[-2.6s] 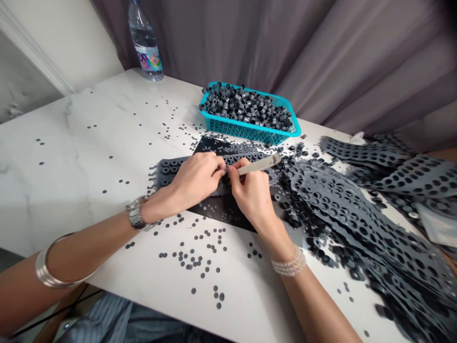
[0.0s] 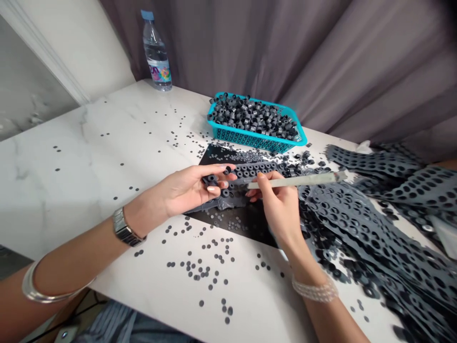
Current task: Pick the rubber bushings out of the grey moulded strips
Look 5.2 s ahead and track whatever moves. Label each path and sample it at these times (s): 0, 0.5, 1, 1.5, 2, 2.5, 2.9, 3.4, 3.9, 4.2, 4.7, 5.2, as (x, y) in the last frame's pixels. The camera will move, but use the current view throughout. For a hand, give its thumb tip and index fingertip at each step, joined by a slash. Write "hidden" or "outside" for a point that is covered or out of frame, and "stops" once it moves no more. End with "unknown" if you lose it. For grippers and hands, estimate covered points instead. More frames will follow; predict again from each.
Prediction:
long pale flat prying tool: (294, 181) (287, 181) (272, 182) (269, 181) (302, 182) (295, 184) (291, 184) (302, 179) (288, 183) (272, 187) (265, 187) (292, 184)
handful of black rubber bushings: (213, 178) (216, 179) (208, 167) (198, 154) (212, 175) (252, 81) hidden hidden hidden hidden hidden hidden
left hand: (228, 169)/(233, 166) (223, 154)/(235, 169) (232, 185)/(233, 180) (227, 157)/(228, 159) (227, 164)/(227, 164) (262, 82)/(265, 85) (260, 115)/(261, 98) (223, 169)/(227, 166) (228, 196)/(234, 199) (228, 195)/(228, 203) (227, 180)/(228, 187) (225, 173)/(228, 173)
right hand: (259, 171)/(255, 186) (253, 172)/(251, 186) (244, 177)/(245, 191) (241, 177)/(242, 190) (267, 169)/(264, 182) (269, 170)/(263, 186) (268, 171)/(262, 187) (276, 168)/(274, 182) (258, 177)/(255, 190) (241, 184)/(242, 199) (237, 185)/(239, 199) (258, 175)/(255, 192)

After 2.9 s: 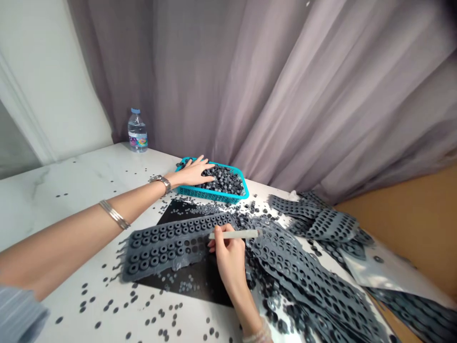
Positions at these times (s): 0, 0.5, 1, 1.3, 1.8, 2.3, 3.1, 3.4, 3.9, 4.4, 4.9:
long pale flat prying tool: (235, 234) (243, 229) (230, 235) (219, 240) (214, 240) (231, 235) (217, 234) (216, 234) (217, 236) (247, 241) (224, 239)
left hand: (214, 178)/(215, 165) (180, 225)/(186, 221) (183, 253)/(190, 255) (184, 252)/(184, 261) (181, 237)/(183, 243) (179, 231)/(182, 230) (183, 249)/(188, 243) (184, 246)/(188, 244) (174, 216)/(172, 219) (185, 227)/(193, 220) (183, 235)/(190, 238)
right hand: (217, 225)/(214, 240) (224, 222)/(225, 234) (208, 231)/(208, 243) (195, 239)/(196, 254) (191, 241)/(193, 255) (208, 229)/(207, 246) (192, 234)/(194, 248) (191, 236)/(192, 248) (193, 233)/(194, 247) (220, 220)/(216, 230) (199, 235)/(198, 250)

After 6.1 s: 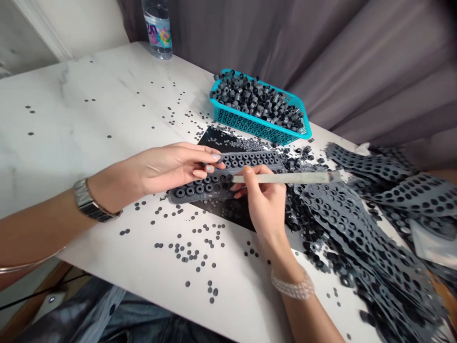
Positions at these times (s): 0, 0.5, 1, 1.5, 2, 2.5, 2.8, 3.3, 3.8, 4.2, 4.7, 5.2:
long pale flat prying tool: (283, 178) (266, 175) (257, 175) (276, 177) (351, 193) (287, 191) (264, 183) (258, 190) (277, 180) (272, 178) (259, 179) (251, 177)
handful of black rubber bushings: (205, 167) (200, 164) (196, 162) (191, 159) hidden hidden hidden hidden (190, 169) (193, 168) (190, 163) (187, 158)
left hand: (218, 162)/(221, 156) (218, 163)/(221, 169) (213, 172)/(211, 178) (214, 149)/(201, 152) (244, 170)/(244, 170) (212, 164)/(222, 167) (207, 192)/(207, 194) (207, 187)/(202, 195) (215, 160)/(211, 164) (204, 159)/(216, 160) (206, 169)/(213, 169) (205, 163)/(203, 167)
right hand: (245, 166)/(241, 181) (231, 167)/(230, 182) (226, 171)/(227, 184) (240, 163)/(236, 177) (302, 152)/(290, 164) (250, 167)/(242, 181) (229, 175)/(228, 195) (221, 180)/(221, 196) (239, 167)/(236, 185) (236, 166)/(233, 184) (221, 171)/(220, 186) (218, 172)/(217, 187)

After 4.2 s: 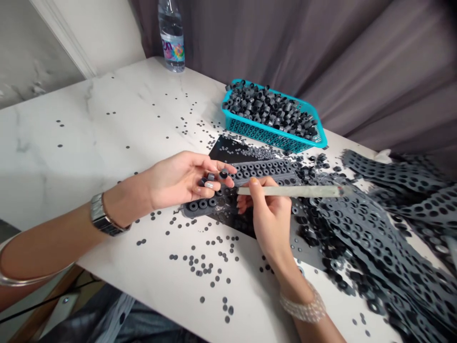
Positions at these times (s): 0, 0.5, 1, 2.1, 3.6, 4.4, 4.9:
long pale flat prying tool: (290, 191) (275, 191) (267, 188) (286, 186) (265, 186) (262, 187) (276, 188)
handful of black rubber bushings: (208, 179) (205, 174) (202, 169) (197, 171) (196, 172) (185, 139) (200, 163)
left hand: (220, 170)/(231, 171) (220, 179)/(226, 179) (220, 173)/(217, 177) (217, 159)/(221, 164) (215, 160)/(221, 164) (210, 152)/(209, 157) (205, 153)/(208, 148)
right hand: (252, 177)/(248, 195) (236, 182)/(234, 196) (232, 183)/(231, 197) (244, 174)/(237, 183) (228, 177)/(223, 188) (225, 179)/(220, 188) (237, 174)/(229, 183)

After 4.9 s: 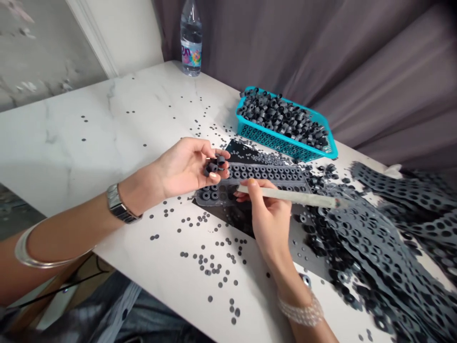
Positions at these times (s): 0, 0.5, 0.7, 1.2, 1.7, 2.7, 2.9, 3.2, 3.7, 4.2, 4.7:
long pale flat prying tool: (288, 195) (272, 201) (271, 201) (265, 200) (280, 198) (279, 187) (267, 191) (265, 193) (269, 191) (266, 189) (256, 190)
handful of black rubber bushings: (215, 166) (209, 171) (210, 190) (192, 139) (210, 173) (209, 166) (209, 175) (210, 184) (191, 158) (195, 162) (203, 183)
left hand: (221, 157)/(224, 152) (227, 181)/(230, 187) (215, 196)/(218, 195) (220, 157)/(219, 161) (231, 168)/(235, 166) (223, 152)/(224, 159) (219, 167)/(224, 169) (213, 189)/(215, 190) (219, 151)/(214, 156) (219, 158)/(213, 167) (207, 187)/(205, 190)
right hand: (250, 178)/(241, 187) (231, 189)/(225, 198) (231, 190)/(224, 199) (229, 190)/(224, 202) (241, 183)/(232, 195) (243, 174)/(235, 183) (232, 179)/(225, 190) (228, 182)/(222, 193) (234, 178)/(226, 188) (228, 179)/(221, 190) (219, 182)/(215, 195)

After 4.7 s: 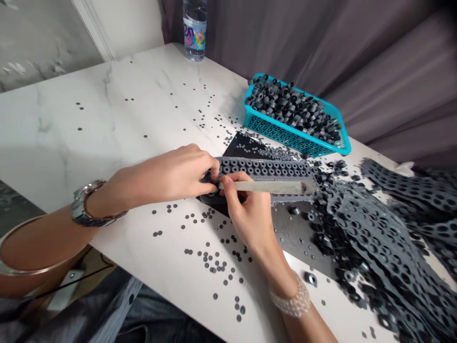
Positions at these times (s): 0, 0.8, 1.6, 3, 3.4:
long pale flat prying tool: (266, 187) (284, 192) (271, 197) outside outside
handful of black rubber bushings: (208, 178) (200, 161) (206, 185) (301, 60) hidden
left hand: (212, 183)/(209, 185) (216, 153)/(219, 160) (212, 192)/(212, 186) (323, 45)/(325, 50) (347, 69)/(332, 80)
right hand: (226, 178)/(221, 191) (237, 175)/(229, 186) (228, 186)/(221, 198) (438, 201)/(403, 201) (445, 199)/(388, 199)

